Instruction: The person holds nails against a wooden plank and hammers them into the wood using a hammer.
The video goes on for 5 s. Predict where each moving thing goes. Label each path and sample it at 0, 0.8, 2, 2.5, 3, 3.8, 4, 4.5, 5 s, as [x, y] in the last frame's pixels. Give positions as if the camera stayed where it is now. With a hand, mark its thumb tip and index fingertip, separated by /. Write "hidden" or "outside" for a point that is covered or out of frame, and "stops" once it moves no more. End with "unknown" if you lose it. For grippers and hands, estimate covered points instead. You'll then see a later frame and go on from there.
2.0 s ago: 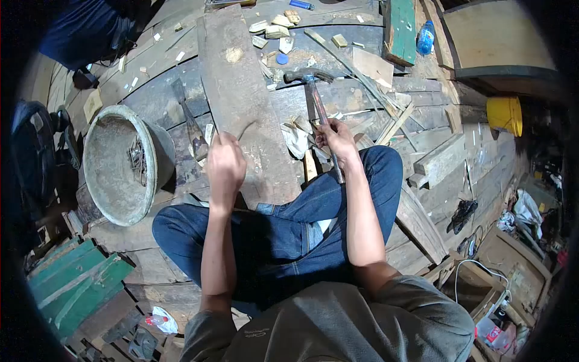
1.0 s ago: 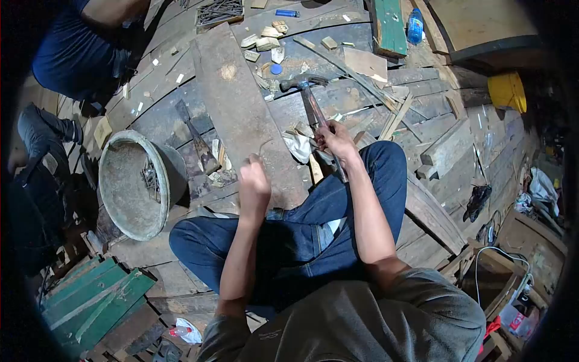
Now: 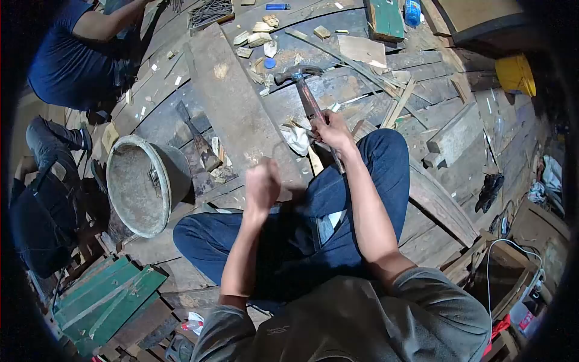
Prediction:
bent rusty nail: [275, 149] [265, 147] [257, 132] [248, 107] [232, 156] [258, 128] [278, 146] [231, 142] [219, 143]
left hand: [267, 161]/[266, 166] [266, 156]/[266, 161] [246, 139]/[246, 140] [236, 109]/[236, 110] [221, 159]/[222, 158] [258, 139]/[255, 136] [274, 150]/[271, 145] [228, 157]/[223, 152] [224, 158]/[215, 147]

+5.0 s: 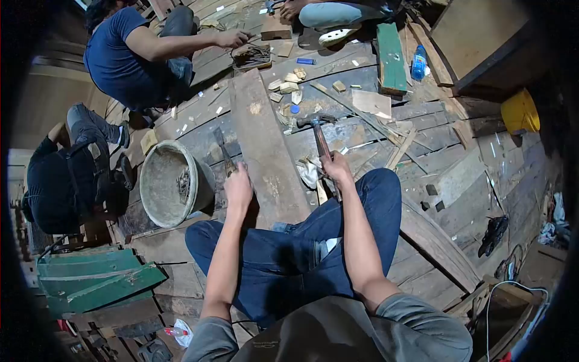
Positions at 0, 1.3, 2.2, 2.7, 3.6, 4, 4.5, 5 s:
bent rusty nail: [245, 164] [285, 163] [260, 150] [288, 178] [249, 166] [244, 179] [250, 183] [258, 182]
left hand: [246, 176]/[241, 166] [279, 173]/[280, 165] [259, 157]/[257, 153] [283, 182]/[283, 178] [254, 173]/[250, 173] [246, 188]/[243, 187] [252, 189]/[248, 190] [264, 195]/[258, 189]

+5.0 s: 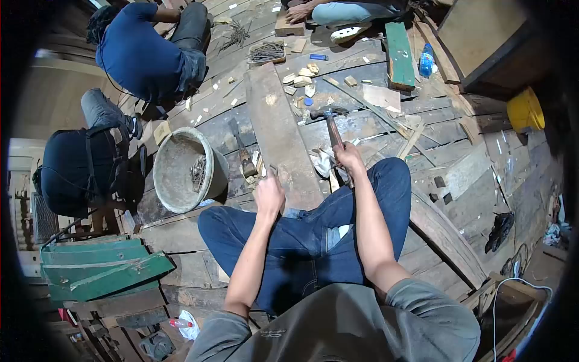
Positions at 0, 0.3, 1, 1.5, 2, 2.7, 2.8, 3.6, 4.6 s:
bent rusty nail: [273, 168] [289, 165] [284, 169] [287, 167] [310, 177] [277, 170] [292, 178] [273, 142] [276, 137]
left hand: [279, 181]/[273, 175] [291, 177]/[287, 175] [289, 180]/[286, 171] [288, 183]/[289, 176] [305, 179]/[303, 174] [281, 182]/[275, 174] [293, 191]/[291, 182] [270, 147]/[269, 144] [271, 143]/[269, 143]

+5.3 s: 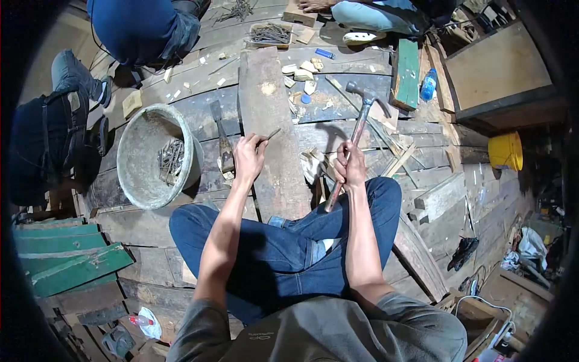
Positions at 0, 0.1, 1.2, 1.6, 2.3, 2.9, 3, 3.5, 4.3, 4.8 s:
claw hammer: [357, 134] [357, 133] [291, 154] [292, 153] [296, 148] [296, 147] [297, 146] [300, 145] [296, 151] [293, 160]
right hand: [351, 140]/[340, 150] [352, 139]/[341, 150] [295, 168]/[303, 169] [296, 170]/[304, 168] [297, 172]/[306, 168] [295, 169]/[304, 166] [297, 169]/[304, 169] [301, 167]/[308, 170] [298, 177]/[307, 175] [299, 179]/[308, 180]

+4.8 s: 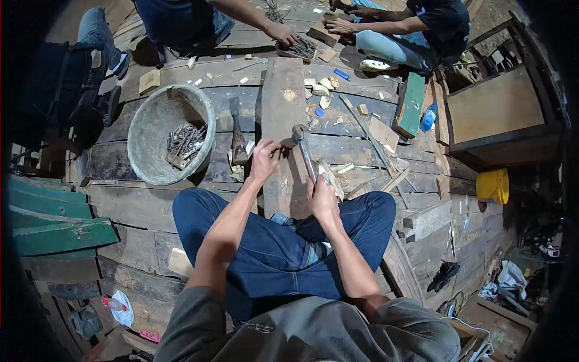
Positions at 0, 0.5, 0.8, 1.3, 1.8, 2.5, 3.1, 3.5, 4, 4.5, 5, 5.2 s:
claw hammer: [308, 161] [309, 158] [313, 152] [307, 157] [304, 156] [314, 151] [312, 155] [311, 156] [311, 157] [307, 158] [312, 148] [305, 158]
right hand: [311, 180]/[318, 182] [310, 177]/[317, 179] [311, 176]/[319, 177] [313, 176]/[320, 178] [308, 172]/[315, 172] [316, 173]/[322, 177] [313, 176]/[320, 180] [313, 178]/[320, 184] [313, 178]/[318, 181] [310, 177]/[317, 180] [311, 170]/[318, 170] [309, 175]/[317, 175]

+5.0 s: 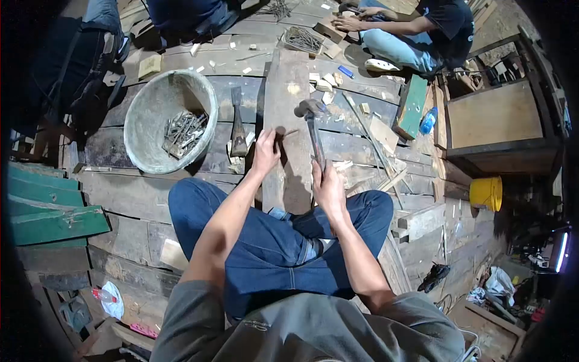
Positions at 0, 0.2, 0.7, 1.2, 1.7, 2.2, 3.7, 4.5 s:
claw hammer: [317, 143] [308, 153] [318, 142] [314, 150] [313, 143] [308, 154] [310, 148] [318, 143]

